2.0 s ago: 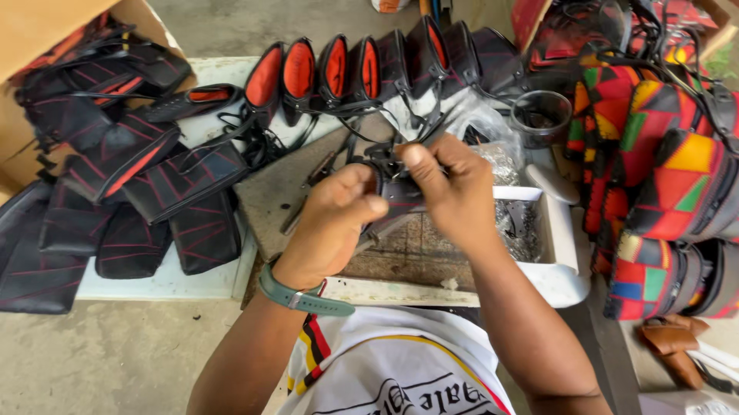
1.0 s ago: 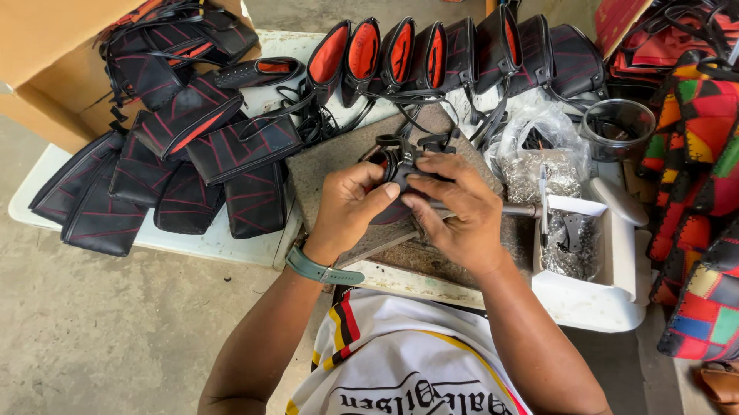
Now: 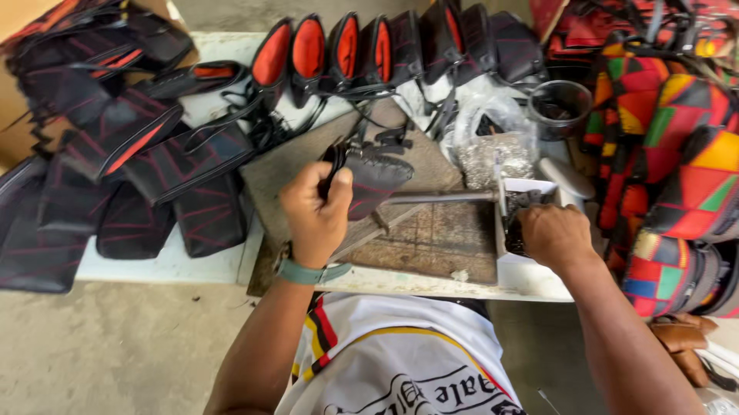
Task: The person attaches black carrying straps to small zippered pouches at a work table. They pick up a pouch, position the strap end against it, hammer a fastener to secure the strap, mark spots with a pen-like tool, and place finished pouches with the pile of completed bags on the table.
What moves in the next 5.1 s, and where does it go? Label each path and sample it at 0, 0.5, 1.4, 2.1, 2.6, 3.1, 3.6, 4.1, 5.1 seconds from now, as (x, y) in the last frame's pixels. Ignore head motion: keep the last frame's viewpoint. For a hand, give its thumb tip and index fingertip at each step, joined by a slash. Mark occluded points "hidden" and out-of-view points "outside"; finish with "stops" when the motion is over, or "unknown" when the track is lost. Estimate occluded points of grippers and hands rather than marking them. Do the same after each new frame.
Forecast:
black zippered pouch with red stitching and strap: (369, 181) (376, 175) (388, 180) (391, 172) (380, 196) (390, 220) (324, 334) (315, 334) (278, 316)
short metal punch rod: (301, 202) (301, 202) (301, 202) (301, 202) (301, 202) (301, 202) (301, 202) (301, 202) (253, 261)
gray rectangular work slab: (318, 156) (318, 156) (318, 156) (318, 156) (318, 156) (318, 156) (318, 156) (344, 181) (328, 177)
left hand: (348, 171)/(342, 180) (350, 166)/(349, 170) (366, 181)/(364, 182) (398, 200)/(394, 194) (414, 227)/(408, 221) (386, 195)/(365, 195) (345, 296)/(343, 297) (298, 273)/(296, 254) (273, 268)/(273, 264)
right hand: (529, 223)/(526, 227) (540, 218)/(534, 219) (455, 191)/(457, 185) (409, 199)/(415, 189) (421, 219)/(443, 161) (421, 257)/(436, 199) (361, 377)/(362, 333) (344, 361)/(351, 333) (305, 342)/(306, 319)

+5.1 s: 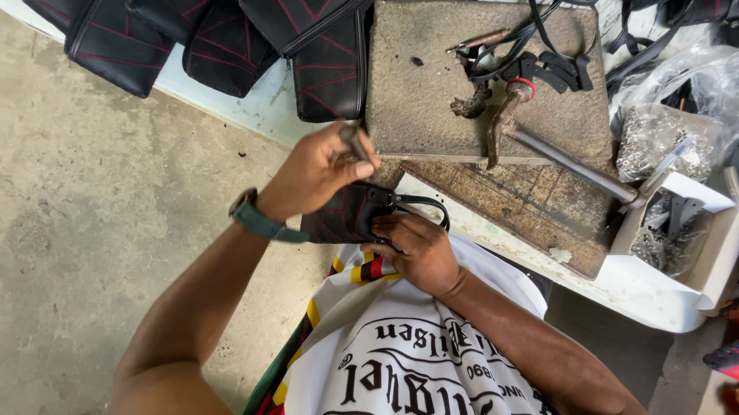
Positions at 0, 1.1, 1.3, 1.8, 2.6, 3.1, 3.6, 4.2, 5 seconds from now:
black zippered pouch with red stitching and strap: (349, 214) (357, 216) (357, 213) (359, 219) (354, 219) (353, 224) (404, 261) (405, 244) (367, 230)
metal-handled hammer: (550, 151) (659, 71) (628, 80) (558, 100) (555, 145) stops
short metal punch rod: (357, 148) (370, 186) (369, 182) (371, 188) (391, 206) (382, 191) (319, 121) (323, 179) (290, 166)
left hand: (372, 164)/(371, 160) (373, 195)/(371, 183) (374, 194)/(374, 180) (375, 198)/(370, 186) (375, 208)/(393, 184) (377, 200)/(378, 177) (333, 133)/(331, 136) (331, 171)/(337, 184) (297, 168)/(312, 176)
right hand: (366, 251)/(377, 230) (611, 125)/(632, 131) outside (564, 137)/(579, 101) (372, 120)/(352, 106) (370, 254)/(370, 225) (468, 288)/(478, 262) (437, 281)/(443, 259) (385, 266)/(369, 252)

